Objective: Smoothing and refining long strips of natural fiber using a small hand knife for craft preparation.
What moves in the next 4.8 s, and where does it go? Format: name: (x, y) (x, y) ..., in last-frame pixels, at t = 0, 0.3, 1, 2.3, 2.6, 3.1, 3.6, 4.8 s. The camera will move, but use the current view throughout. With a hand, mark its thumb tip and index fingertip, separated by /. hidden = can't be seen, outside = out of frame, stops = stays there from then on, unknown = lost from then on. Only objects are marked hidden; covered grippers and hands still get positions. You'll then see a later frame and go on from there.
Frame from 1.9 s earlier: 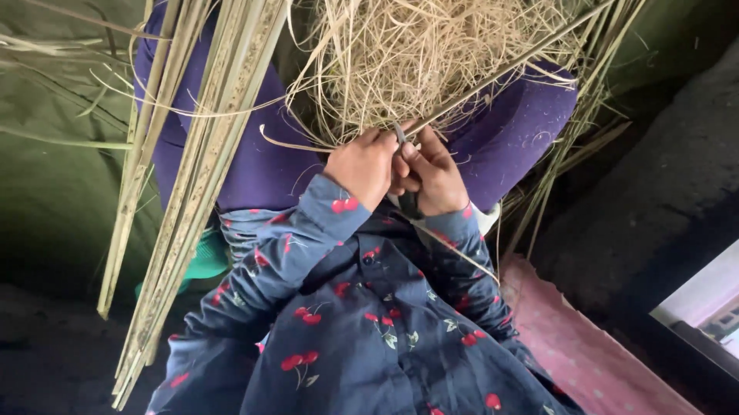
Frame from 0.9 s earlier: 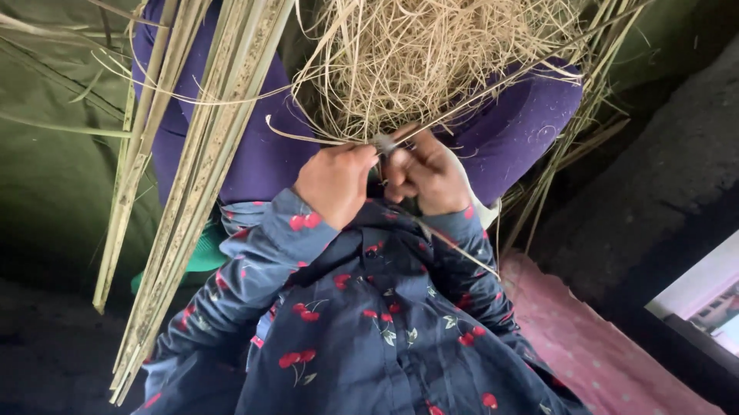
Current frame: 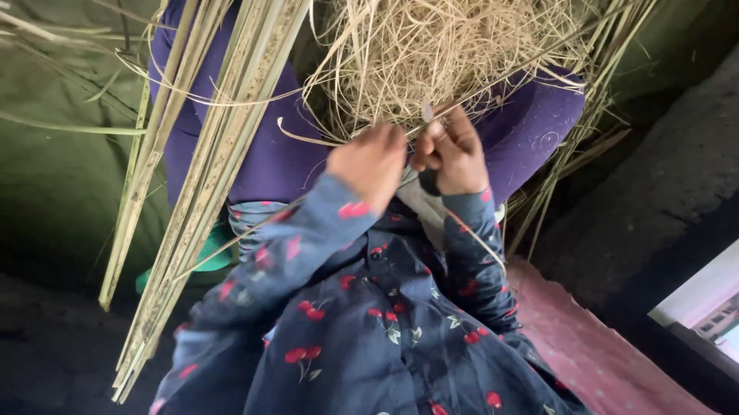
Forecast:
small dark-handled knife: (428, 150) (436, 150) (440, 149) (469, 160) (530, 142) (425, 170) (493, 143) (435, 162)
long thin fiber strip: (445, 113) (451, 116) (428, 131) (412, 150) (387, 162) (378, 164) (376, 162) (374, 159)
left hand: (404, 143)/(397, 142) (413, 136)/(415, 127) (405, 126)/(408, 141) (429, 142)/(432, 141) (390, 147)/(396, 153) (396, 147)/(404, 147) (350, 164)/(363, 163) (412, 142)/(422, 138)
right hand: (431, 124)/(427, 114) (437, 131)/(434, 117) (440, 132)/(442, 117) (469, 145)/(471, 128) (546, 118)/(544, 107) (422, 160)/(425, 136) (495, 126)/(500, 107) (440, 149)/(436, 129)

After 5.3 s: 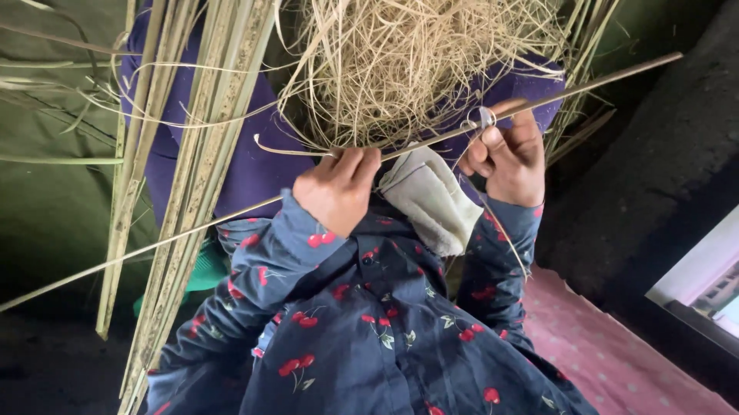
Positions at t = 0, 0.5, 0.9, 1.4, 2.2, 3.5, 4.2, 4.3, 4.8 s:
small dark-handled knife: (485, 148) (456, 158) (572, 144) (457, 156) (435, 165) (540, 152) (512, 132) (495, 139) (431, 161)
long thin fiber strip: (341, 173) (339, 179) (342, 176) (316, 186) (298, 195) (287, 211) (345, 158) (357, 161) (351, 183)
left hand: (365, 159)/(371, 156) (419, 148)/(430, 137) (407, 160)/(430, 141) (434, 148)/(440, 127) (394, 148)/(398, 146) (342, 183)/(349, 193) (373, 152)/(369, 160) (377, 156)/(374, 162) (400, 156)/(393, 169)
right hand: (487, 131)/(485, 116) (459, 141)/(461, 126) (592, 121)/(591, 110) (462, 144)/(470, 117) (439, 147)/(438, 128) (559, 120)/(560, 110) (522, 113)/(524, 96) (507, 116)/(505, 103) (430, 143)/(424, 133)

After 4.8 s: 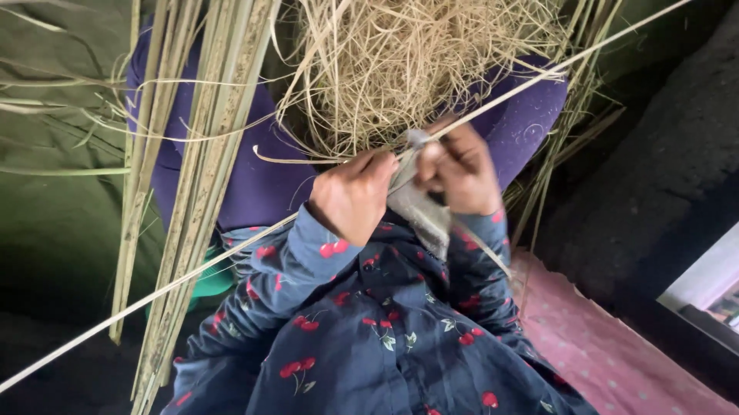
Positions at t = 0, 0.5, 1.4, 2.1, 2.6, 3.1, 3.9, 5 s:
small dark-handled knife: (426, 165) (534, 130) (396, 166) (430, 148) (491, 121) (434, 152) (531, 139) (403, 169)
long thin fiber strip: (346, 189) (336, 199) (317, 177) (335, 190) (324, 179) (314, 179) (285, 188) (269, 249)
left hand: (394, 161)/(387, 174) (357, 186)/(354, 208) (365, 137)/(369, 139) (368, 171)/(375, 170) (354, 168)/(354, 173) (392, 145)/(390, 151) (405, 158)/(411, 147) (348, 185)/(346, 180)
right hand: (425, 146)/(419, 137) (552, 98)/(550, 87) (401, 147)/(388, 120) (430, 136)/(425, 116) (503, 100)/(495, 96) (435, 131)/(426, 117) (535, 129)/(534, 119) (402, 153)/(393, 137)

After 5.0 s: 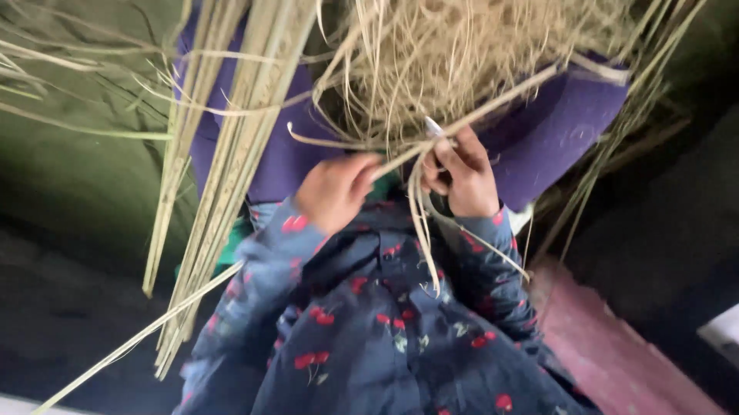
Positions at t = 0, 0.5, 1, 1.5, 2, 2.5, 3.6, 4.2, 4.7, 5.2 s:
small dark-handled knife: (436, 164) (436, 166) (666, 118) (439, 138) (401, 162) (495, 122) (401, 173) (517, 125) (401, 184) (431, 168)
long thin fiber strip: (294, 228) (313, 227) (249, 241) (289, 211) (326, 192) (287, 223) (294, 217) (268, 237) (274, 214) (267, 232)
left hand: (378, 174)/(377, 168) (421, 163)/(419, 167) (323, 175)/(337, 178) (415, 122)/(416, 123) (386, 143)/(382, 151) (338, 187)/(342, 204) (360, 166)/(365, 165) (302, 210)/(314, 204) (311, 190)/(320, 181) (317, 200)/(329, 192)
right hand: (438, 146)/(430, 129) (435, 161)/(425, 145) (688, 84)/(664, 83) (451, 112)/(437, 92) (403, 146)/(393, 123) (503, 82)/(493, 66) (398, 152)/(388, 136) (527, 90)/(521, 76) (402, 166)/(395, 142) (433, 144)/(422, 125)

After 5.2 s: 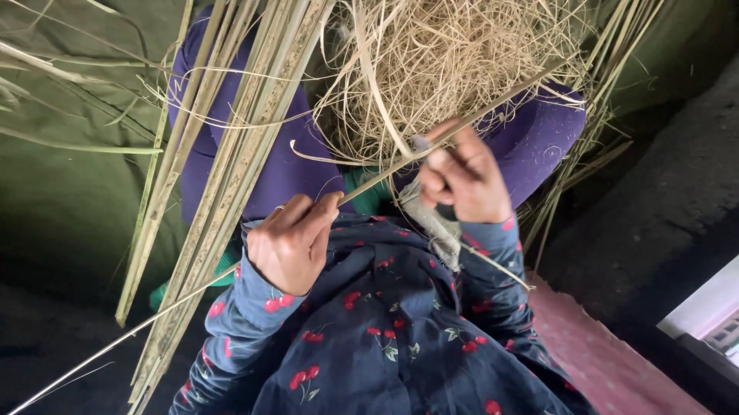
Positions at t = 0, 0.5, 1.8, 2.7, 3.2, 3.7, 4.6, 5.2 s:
small dark-handled knife: (434, 176) (543, 143) (567, 121) (614, 103) (605, 55) (516, 79) (393, 145) (383, 155)
long thin fiber strip: (277, 240) (278, 232) (275, 241) (339, 260) outside outside (361, 50) (441, 39)
left hand: (327, 208)/(339, 200) (316, 210)/(320, 197) (320, 221)/(312, 214) (561, 118)/(548, 124) (601, 115)/(628, 66) (476, 73)/(502, 58) (385, 128)/(369, 113) (369, 134)/(368, 127)
right hand: (436, 155)/(426, 137) (554, 104)/(544, 87) (591, 77)/(579, 82) (592, 77)/(592, 87) (573, 50)/(582, 59) (543, 47)/(543, 23) (395, 124)/(384, 111) (383, 132)/(373, 118)

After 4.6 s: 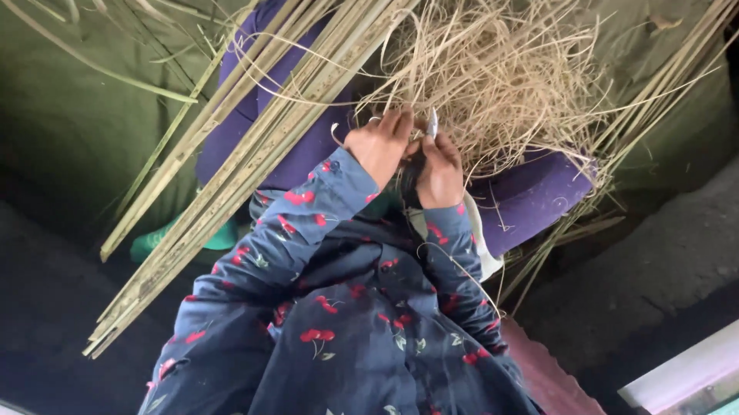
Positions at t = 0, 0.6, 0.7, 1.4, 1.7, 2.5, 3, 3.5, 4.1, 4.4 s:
small dark-handled knife: (419, 156) (408, 162) (407, 165) (414, 170) (469, 146) (388, 160) (397, 157) (499, 128) (431, 180) (446, 174)
long thin fiber strip: (416, 63) (488, 74) (485, 74) (474, 91) (459, 101) (450, 86) (458, 86) (486, 107) (520, 142) (503, 134)
left hand: (417, 138)/(407, 120) (399, 141)/(400, 134) (394, 144)/(397, 140) (364, 167)/(366, 173) (334, 188)/(336, 190) (337, 147)/(332, 173) (364, 144)/(361, 159) (342, 177)/(353, 179) (410, 159)/(416, 160) (403, 163)/(411, 166)
right hand: (427, 137)/(419, 123) (414, 141)/(407, 127) (415, 141)/(412, 126) (410, 148)/(402, 133) (472, 121)/(476, 108) (393, 133)/(381, 124) (399, 142)/(394, 121) (515, 111)/(517, 96) (433, 164)/(436, 148) (449, 161)/(447, 144)

